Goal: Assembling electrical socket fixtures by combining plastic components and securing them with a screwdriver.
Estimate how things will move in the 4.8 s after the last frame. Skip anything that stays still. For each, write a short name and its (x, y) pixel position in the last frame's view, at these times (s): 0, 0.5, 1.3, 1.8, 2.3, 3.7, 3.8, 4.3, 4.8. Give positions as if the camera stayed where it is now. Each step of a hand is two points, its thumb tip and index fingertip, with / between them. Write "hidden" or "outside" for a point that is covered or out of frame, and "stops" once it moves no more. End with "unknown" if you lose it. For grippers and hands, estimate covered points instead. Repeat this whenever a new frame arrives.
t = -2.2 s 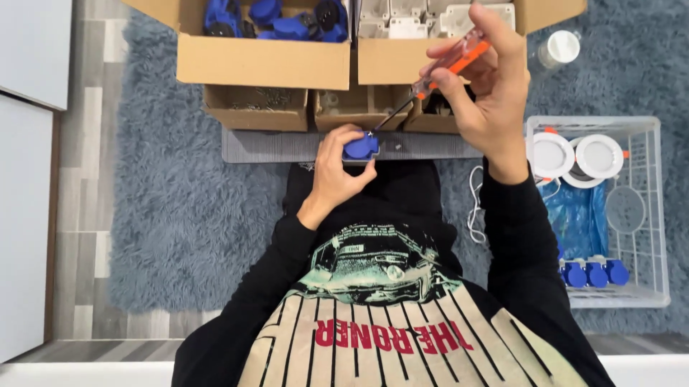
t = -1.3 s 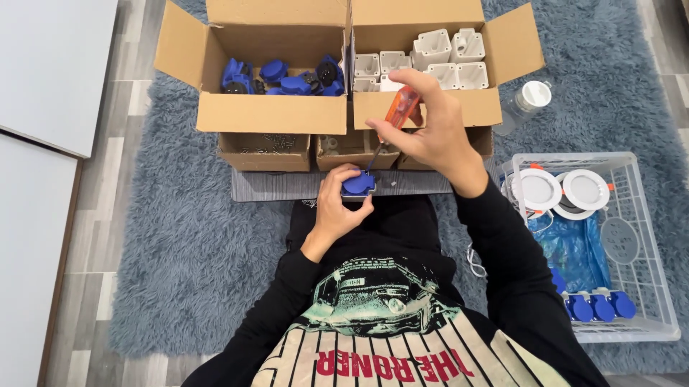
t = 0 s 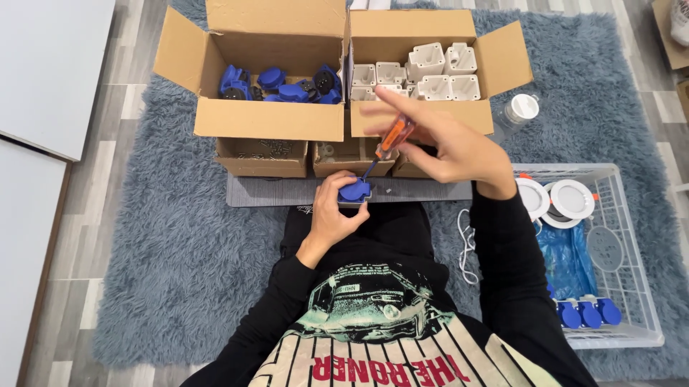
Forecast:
right hand: (403, 144)/(378, 87) (355, 136)/(372, 95) (355, 144)/(367, 100) (394, 151)/(364, 102) (350, 143)/(365, 101) (366, 148)/(356, 102) (360, 138)/(357, 97) (393, 149)/(359, 97) (350, 138)/(364, 99)

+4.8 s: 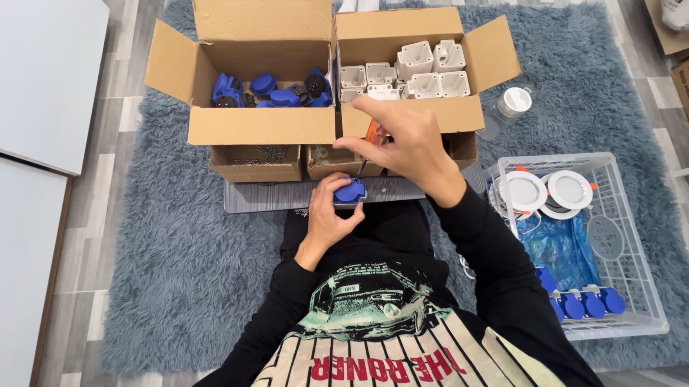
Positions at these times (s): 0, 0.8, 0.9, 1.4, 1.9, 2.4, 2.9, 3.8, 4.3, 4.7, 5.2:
orange-handled screwdriver: (372, 134) (371, 138) (374, 142) (375, 139) (372, 144) (374, 142) (375, 148) (360, 136) (323, 148) (320, 150) (367, 141)
left hand: (360, 204)/(349, 180) (360, 205)/(349, 180) (361, 205)/(349, 181) (360, 204)/(349, 180) (360, 204)/(349, 180) (360, 204)/(349, 180) (361, 203)/(348, 179) (361, 203)/(349, 179) (360, 203)/(349, 183) (361, 204)/(348, 185) (316, 181)/(297, 165)
right hand: (340, 141)/(352, 102) (340, 144)/(350, 102) (339, 144)/(350, 108) (363, 150)/(353, 105) (352, 151)/(346, 103) (361, 156)/(352, 114) (381, 158)/(354, 120) (358, 138)/(380, 110) (319, 156)/(330, 137) (314, 158)/(323, 139) (381, 142)/(401, 125)

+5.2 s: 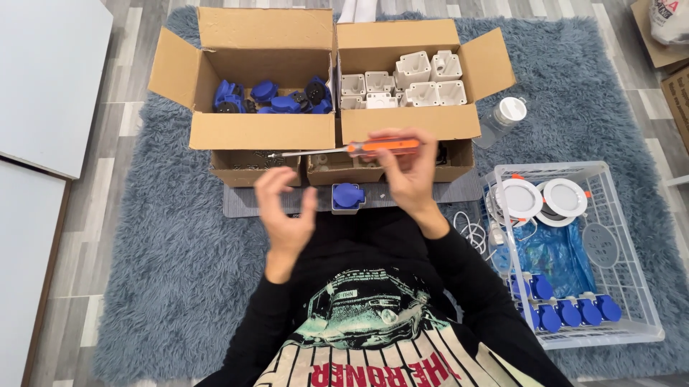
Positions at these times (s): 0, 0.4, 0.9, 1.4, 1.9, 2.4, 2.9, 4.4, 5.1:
orange-handled screwdriver: (364, 148) (391, 149) (403, 153) (433, 168) (426, 174) (398, 182) (395, 174) (383, 179) (379, 184)
small metal screw: (271, 156) (285, 157) (302, 165) (333, 197) (358, 207) (353, 207) (355, 208) hidden hidden
left hand: (314, 187)/(296, 172) (291, 160)/(286, 144) (296, 167)/(302, 159) (334, 201)/(337, 195) (360, 223)/(357, 193) (364, 211)/(357, 197) stops
right hand: (378, 149)/(397, 133) (411, 146)/(431, 133) (420, 150)/(442, 137) (452, 162)/(482, 127) (434, 174)/(462, 137) (410, 188)/(418, 144) (370, 177)/(394, 137) (364, 186)/(366, 155) (377, 197)/(364, 159)

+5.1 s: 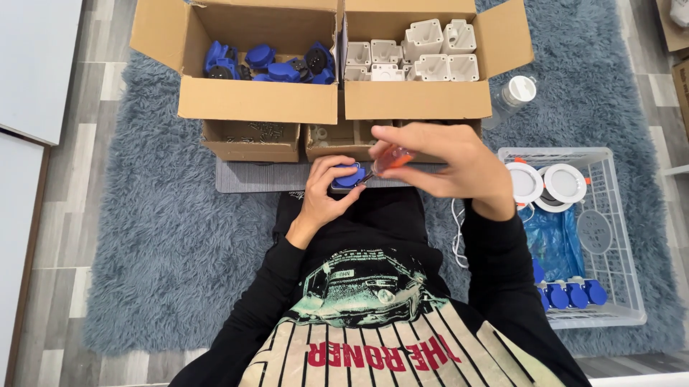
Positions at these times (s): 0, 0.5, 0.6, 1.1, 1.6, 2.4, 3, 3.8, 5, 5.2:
orange-handled screwdriver: (389, 160) (388, 158) (387, 157) (387, 154) (389, 160) (387, 162) (394, 146) (419, 139) (361, 141) (420, 163)
small metal screw: hidden hidden hidden hidden hidden hidden hidden hidden (277, 136) (307, 149)
left hand: (364, 185)/(357, 170) (365, 186)/(357, 170) (365, 184)/(357, 169) (365, 185)/(357, 169) (364, 185)/(357, 170) (364, 185)/(357, 170) (364, 189)/(357, 173) (362, 190)/(355, 172) (372, 193)/(361, 170) (353, 186)/(337, 161)
right hand: (384, 174)/(375, 132) (363, 158)/(368, 120) (382, 163)/(367, 120) (357, 155)/(370, 124) (394, 163)/(368, 113) (395, 161)/(369, 121) (373, 152)/(387, 113) (422, 140)/(469, 102) (359, 145)/(377, 123) (442, 165)/(476, 152)

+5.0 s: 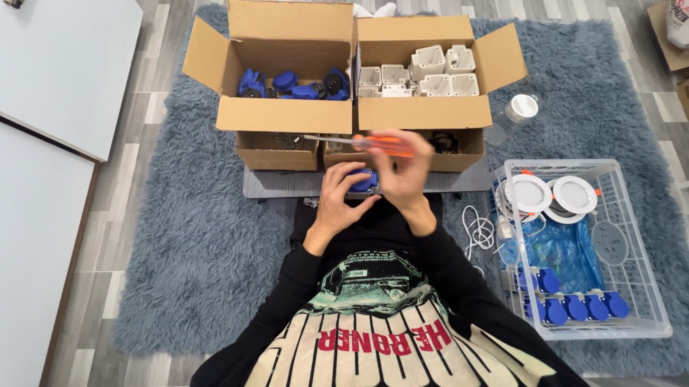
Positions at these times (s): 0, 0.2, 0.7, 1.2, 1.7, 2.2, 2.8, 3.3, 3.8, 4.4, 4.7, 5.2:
orange-handled screwdriver: (368, 143) (420, 164) (441, 192) (441, 193) (440, 195) (441, 199) (435, 196) (399, 209) (374, 204) (323, 160) (334, 154) (355, 148)
small metal screw: (298, 139) (323, 153) (351, 191) (348, 191) (346, 192) (346, 194) (343, 201) hidden hidden (362, 177) (363, 175) hidden
left hand: (380, 197)/(370, 176) (362, 189)/(348, 166) (348, 197)/(350, 188) (344, 196)/(342, 193) (339, 193)/(337, 190) (343, 194)/(339, 191) (342, 204)/(332, 204) (389, 230)/(382, 195) (374, 216)/(379, 184) (339, 170)/(305, 135) (348, 165)/(324, 131) (368, 148)/(364, 126)
right hand: (367, 147)/(381, 127) (440, 166)/(470, 154) (460, 192)/(481, 179) (467, 192)/(486, 180) (465, 195)/(486, 182) (455, 205)/(484, 191) (454, 197)/(479, 182) (391, 217)/(421, 185) (374, 220)/(388, 184) (363, 198)/(376, 171) stops

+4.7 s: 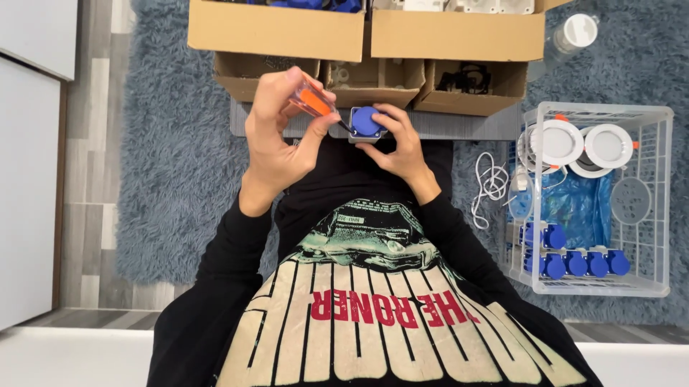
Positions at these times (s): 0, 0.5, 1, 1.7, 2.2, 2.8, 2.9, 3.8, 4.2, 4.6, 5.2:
orange-handled screwdriver: (315, 104) (341, 102) (352, 98) (353, 95) (358, 95) (352, 92) (359, 98) (356, 101) (360, 101) (361, 105) (354, 98)
left hand: (336, 116)/(299, 75) (358, 102)/(354, 71) (348, 92)/(365, 64) (370, 110)/(371, 63) (365, 109)/(377, 64) (367, 100)/(373, 56) (357, 97)/(379, 63) (352, 92)/(378, 64) (357, 95)/(380, 64) (358, 99)/(383, 70) (374, 109)/(377, 66)

